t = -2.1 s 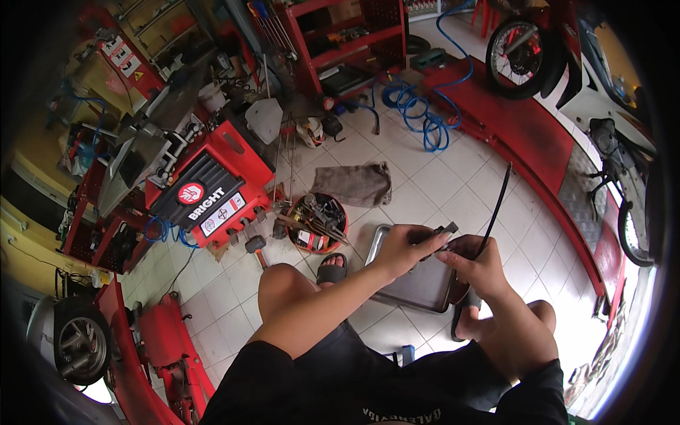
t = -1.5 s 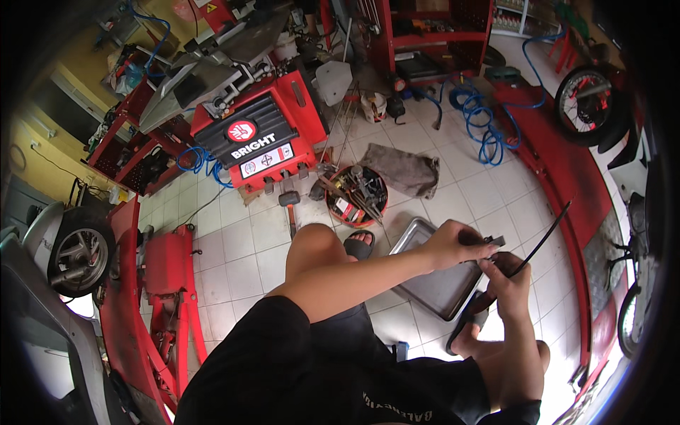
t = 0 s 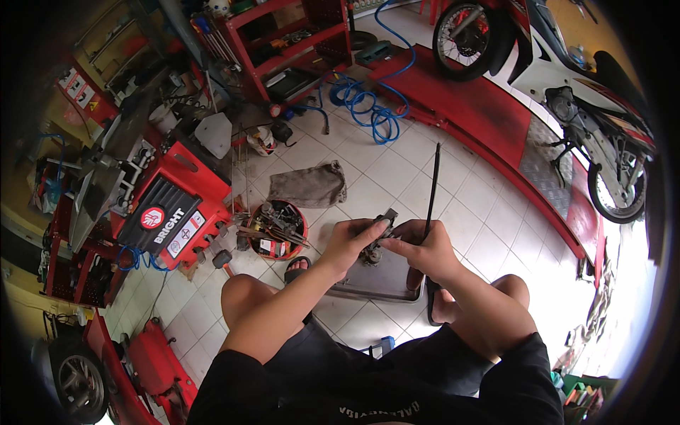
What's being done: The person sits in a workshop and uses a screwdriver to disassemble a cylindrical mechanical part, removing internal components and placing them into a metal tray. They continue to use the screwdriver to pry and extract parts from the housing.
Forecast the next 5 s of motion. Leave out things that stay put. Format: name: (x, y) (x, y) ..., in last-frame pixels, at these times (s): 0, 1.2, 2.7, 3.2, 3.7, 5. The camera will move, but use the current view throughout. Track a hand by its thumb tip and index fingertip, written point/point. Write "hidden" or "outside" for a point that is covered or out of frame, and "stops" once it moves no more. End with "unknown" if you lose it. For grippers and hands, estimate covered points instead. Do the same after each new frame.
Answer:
long screwdriver with red and black handle: (427, 226) (410, 221) (428, 216) hidden hidden hidden
dark round metal housing: (378, 234) (377, 232) (395, 280) stops
left hand: (381, 226)/(386, 231) (346, 194)/(361, 198) (310, 179)/(323, 177) unknown
right hand: (388, 244)/(396, 243) (393, 233)/(394, 235) (412, 219)/(416, 220) unknown

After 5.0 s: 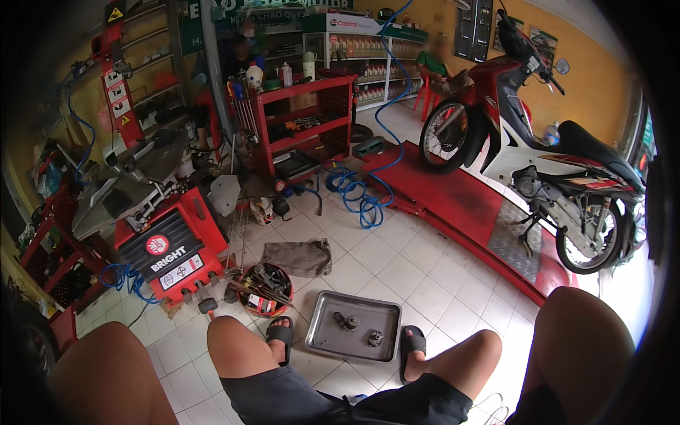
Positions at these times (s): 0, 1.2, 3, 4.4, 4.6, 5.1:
long screwdriver with red and black handle: hidden (412, 282) (365, 263) (363, 260) (364, 262) (370, 266)
left hand: (184, 211)/(185, 186) (319, 260)/(326, 265) (353, 237)/(358, 248) (358, 239)/(365, 254) stops
right hand: (508, 172)/(511, 179) (414, 279)/(406, 294) (381, 289)/(378, 287) (376, 291)/(373, 284) (376, 291)/(373, 286) (379, 290)/(369, 287)

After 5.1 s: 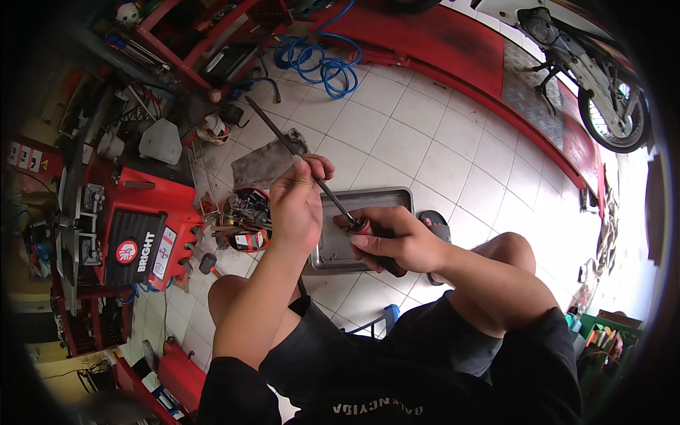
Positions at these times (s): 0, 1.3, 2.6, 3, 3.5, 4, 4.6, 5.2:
long screwdriver with red and black handle: (330, 194) (349, 192) (339, 167) (345, 226) (340, 231) (332, 209) (336, 212) (326, 216)
left hand: (297, 159)/(316, 180) (338, 177)/(355, 199) (203, 165)/(289, 118) (184, 173)/(272, 111) (200, 171)/(286, 116) (211, 166)/(295, 123) (282, 160)/(314, 164) (274, 163)/(298, 178)
right hand: (356, 237)/(341, 227) (366, 231)/(354, 217) (367, 235)/(355, 232) (352, 278)/(349, 271) (350, 280)/(351, 270) (353, 259)/(355, 257) (356, 253)/(360, 247) (354, 255)/(358, 245)

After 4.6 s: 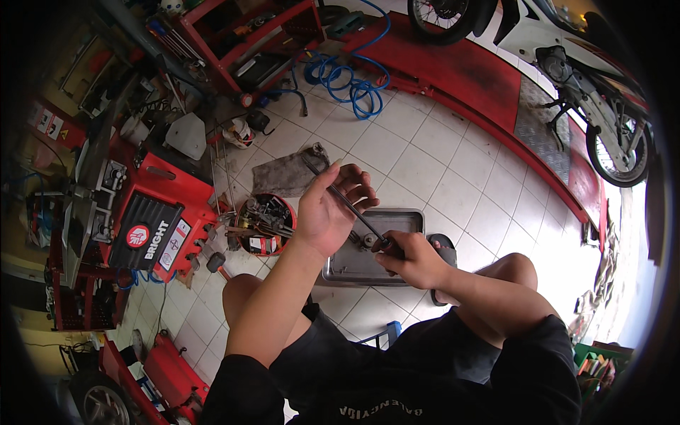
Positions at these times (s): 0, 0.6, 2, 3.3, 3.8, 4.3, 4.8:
long screwdriver with red and black handle: (364, 221) (355, 223) (354, 242) (363, 222) (359, 231) stops
left hand: (330, 165)/(356, 172) (321, 166)/(341, 183) (305, 162)/(318, 219) (275, 156)/(358, 155) (272, 159)/(366, 148) (270, 167)/(351, 174) (272, 165)/(354, 171)
right hand: (379, 259)/(382, 255) (378, 261)/(381, 253) (373, 276)/(369, 277) (378, 262)/(366, 261) (376, 268)/(366, 264) stops

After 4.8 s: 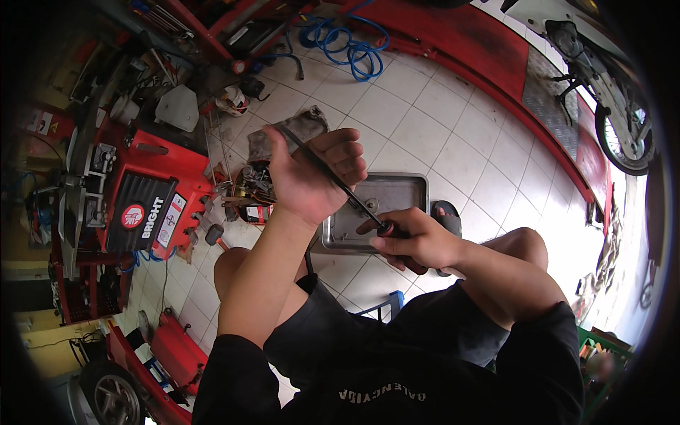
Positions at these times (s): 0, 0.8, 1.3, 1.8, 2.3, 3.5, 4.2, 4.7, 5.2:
left hand: (259, 128)/(350, 129) (247, 125)/(364, 102) unknown
right hand: (373, 240)/(366, 239) (373, 244)/(372, 248) (373, 233)/(372, 249) (368, 242)/(370, 247) (368, 239)/(376, 231) (387, 231)/(393, 221) (381, 229)/(383, 213) (376, 229)/(377, 210) (368, 248)/(372, 236)

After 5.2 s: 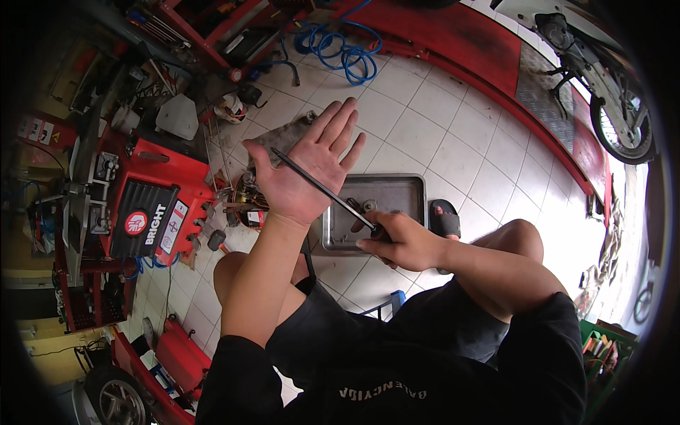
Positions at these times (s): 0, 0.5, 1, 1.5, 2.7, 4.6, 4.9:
long screwdriver with red and black handle: (340, 202) (346, 194) (335, 206) (334, 214) (341, 203) (426, 146) (406, 145)
right hand: (363, 245)/(367, 234) (368, 230)/(369, 214) (369, 240)/(369, 222) (368, 241)/(368, 223) (371, 234)/(373, 216) (419, 147)/(407, 156) (402, 151)/(394, 161)

